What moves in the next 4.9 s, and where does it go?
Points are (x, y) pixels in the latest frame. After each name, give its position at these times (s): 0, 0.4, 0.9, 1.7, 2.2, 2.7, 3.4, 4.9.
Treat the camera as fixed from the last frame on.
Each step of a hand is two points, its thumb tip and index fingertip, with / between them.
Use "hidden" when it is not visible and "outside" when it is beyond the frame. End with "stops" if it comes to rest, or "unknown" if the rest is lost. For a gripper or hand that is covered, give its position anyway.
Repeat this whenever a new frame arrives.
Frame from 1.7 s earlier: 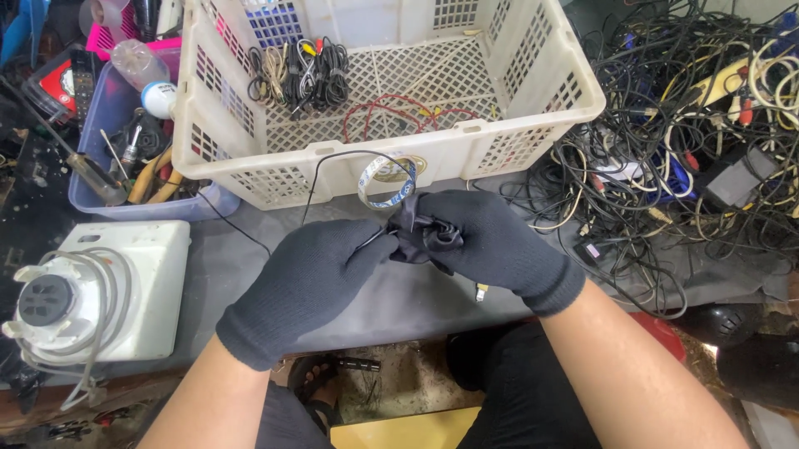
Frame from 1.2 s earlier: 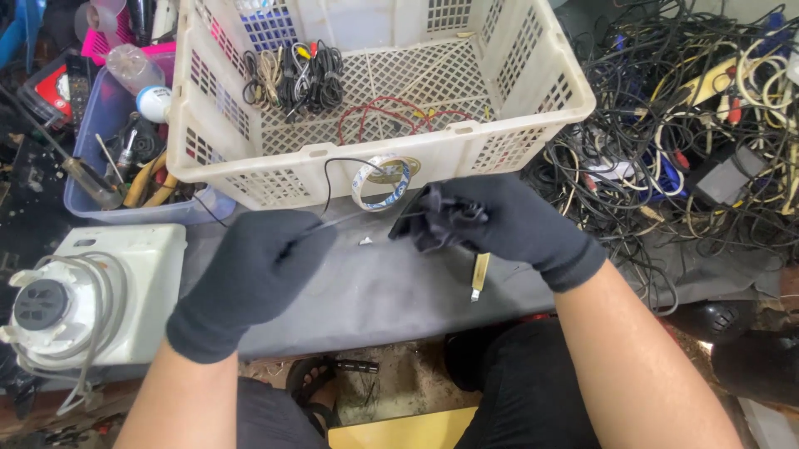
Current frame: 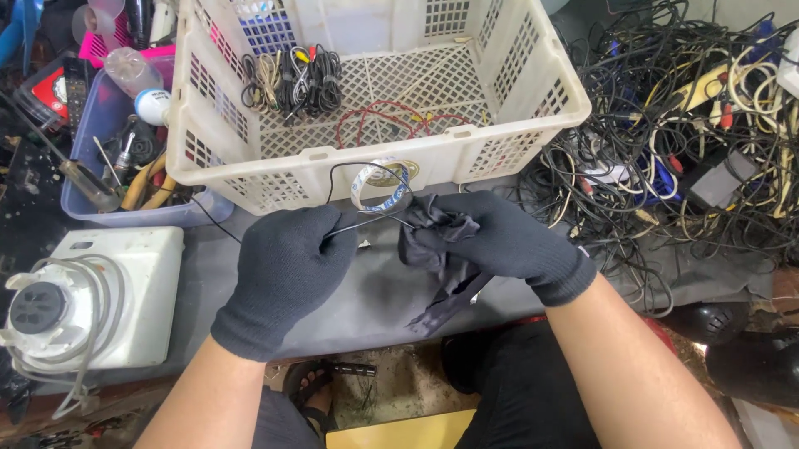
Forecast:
thin black cable: (368, 221) (361, 233) (308, 187) (287, 139) (270, 170) (298, 226) (342, 150) (384, 222)
black cloth: (439, 252) (453, 238) (479, 212) (415, 224) (471, 231) stops
left hand: (337, 226)/(323, 250) (345, 229)/(318, 261) (269, 193)/(267, 219) (220, 152)/(248, 178) (211, 169)/(233, 174) (272, 185)/(280, 180) (290, 198)/(300, 179) (329, 180)/(345, 203)
right hand: (425, 240)/(406, 203) (440, 219)/(429, 204) (468, 205)/(462, 183) (421, 246)/(422, 188) (409, 202)/(418, 166) (324, 244)/(320, 213) (422, 167)/(396, 175) (408, 264)/(414, 254)

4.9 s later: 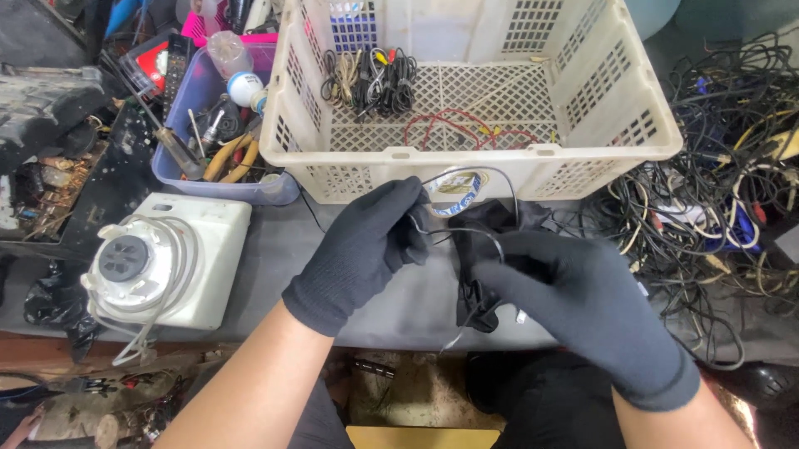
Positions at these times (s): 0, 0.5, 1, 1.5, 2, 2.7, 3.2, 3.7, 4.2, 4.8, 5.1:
thin black cable: (462, 229) (562, 217) (588, 241) (577, 233) (532, 230) (523, 229) (531, 227) (541, 233) (554, 243) (533, 229) (523, 234)
left hand: (413, 181)/(424, 205) (516, 231)/(542, 221) (562, 260)/(548, 294) (563, 255)/(557, 214) (554, 257)/(527, 260) (512, 263)/(502, 245) (528, 257)/(515, 245) (537, 255)/(525, 242) (548, 261)/(537, 256) (534, 268)/(522, 262) (534, 263)/(522, 254)
right hand: (482, 274)/(486, 265) (621, 186)/(577, 213) (656, 183)/(618, 196) (615, 188)/(576, 186) (539, 197)/(524, 215) (531, 201)/(532, 210) (538, 213)/(522, 209) (561, 195)/(543, 202) (566, 195)/(551, 198) (531, 232)/(526, 230) (525, 240)/(516, 236)

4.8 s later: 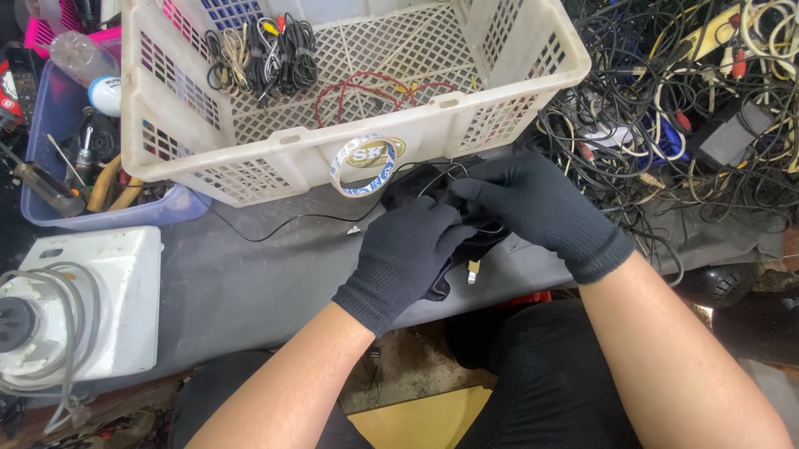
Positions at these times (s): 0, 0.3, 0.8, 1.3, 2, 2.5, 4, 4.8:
thin black cable: (457, 187) (447, 194) (453, 205) (463, 213) (467, 209) (470, 204) (468, 195) (451, 187)
left hand: (466, 228)/(456, 223) (463, 223)/(453, 215) (460, 230)/(438, 204) (468, 220)/(455, 203) (460, 213)/(454, 196) (456, 202)/(444, 200) (456, 199)/(454, 171) (440, 167)/(438, 162)
right hand: (452, 192)/(449, 190) (449, 202)/(442, 198) (464, 205)/(452, 215) (469, 222)/(445, 211) (481, 218)/(468, 207) (489, 194)/(478, 192) (490, 203)/(480, 193) (465, 200)/(454, 190)

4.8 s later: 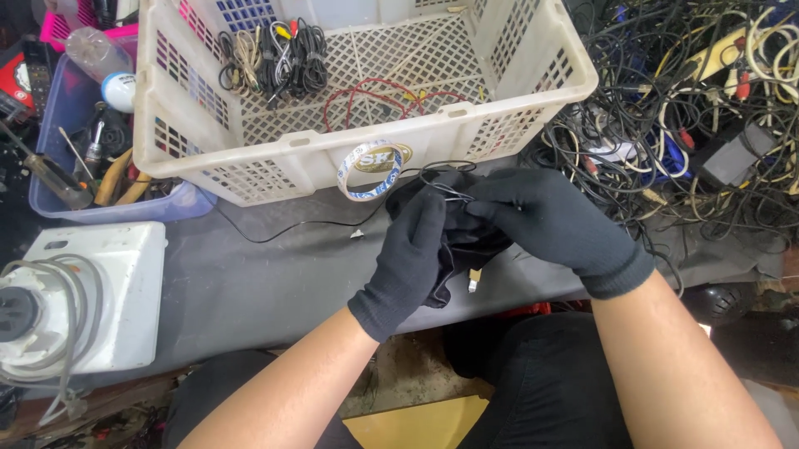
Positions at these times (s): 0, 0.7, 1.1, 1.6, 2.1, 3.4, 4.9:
thin black cable: (454, 196) (451, 204) (449, 202) (445, 203) (449, 192) (458, 213) (455, 205)
left hand: (445, 176)/(442, 170) (448, 205)/(431, 166) (451, 198)/(441, 168) (461, 201)/(450, 190) (444, 189)/(441, 188) (443, 234)/(455, 196) (461, 232)/(455, 230)
right hand: (468, 208)/(457, 198) (474, 218)/(454, 210) (470, 215)/(454, 198) (473, 212)/(458, 199) (462, 195)/(449, 175) (456, 218)/(450, 208) (462, 197)/(465, 209)

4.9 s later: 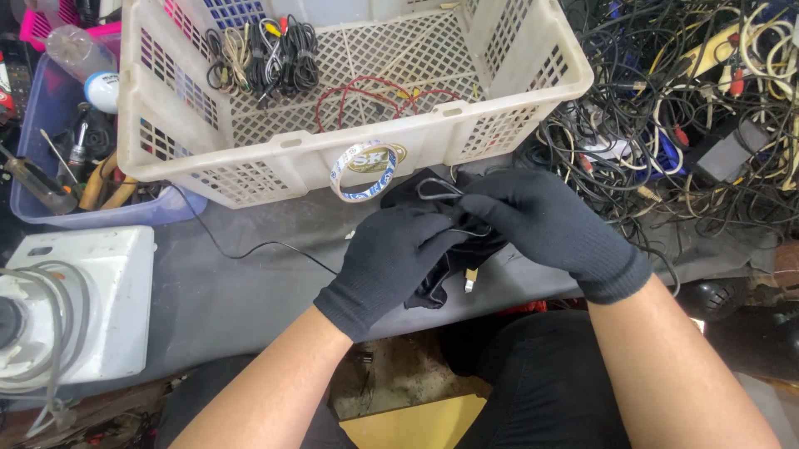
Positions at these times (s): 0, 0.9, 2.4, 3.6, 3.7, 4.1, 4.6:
thin black cable: (452, 206) (445, 227) (454, 188) (405, 205) (400, 205) (354, 199) (290, 230)
left hand: (459, 232)/(452, 230) (451, 232)/(448, 221) (445, 213)/(441, 199) (376, 186)/(383, 156) (373, 184)/(379, 152) (313, 175)/(315, 140) (232, 206)/(238, 168)
right hand: (460, 197)/(462, 210) (450, 238)/(445, 229) (478, 194)/(473, 196) (402, 224)/(420, 250) (391, 227)/(409, 257) (355, 227)/(367, 250) (286, 258)/(291, 248)

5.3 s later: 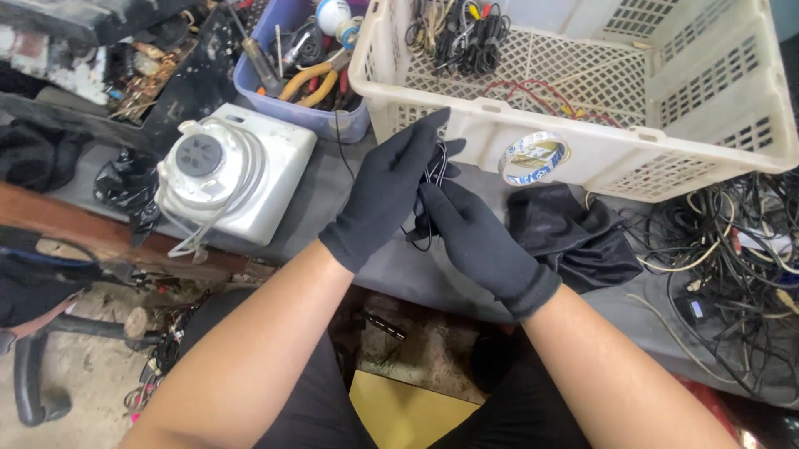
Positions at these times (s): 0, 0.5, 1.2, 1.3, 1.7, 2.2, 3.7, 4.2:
thin black cable: (434, 181) (433, 190) (448, 171) (452, 172) (474, 166) (473, 169) (446, 186) (443, 197)
left hand: (430, 124)/(447, 107) (435, 157)/(454, 158) (429, 162)/(440, 173) (423, 172)/(434, 183) (464, 217)/(464, 172) (445, 205)/(450, 202) (449, 183)/(453, 171) (437, 182)/(443, 183)
right hand: (421, 184)/(409, 205) (424, 193)/(412, 219) (444, 180)/(430, 197) (447, 181)/(430, 199) (468, 161)/(449, 181) (469, 163)/(463, 190) (436, 208)/(450, 216) (443, 211)/(454, 232)

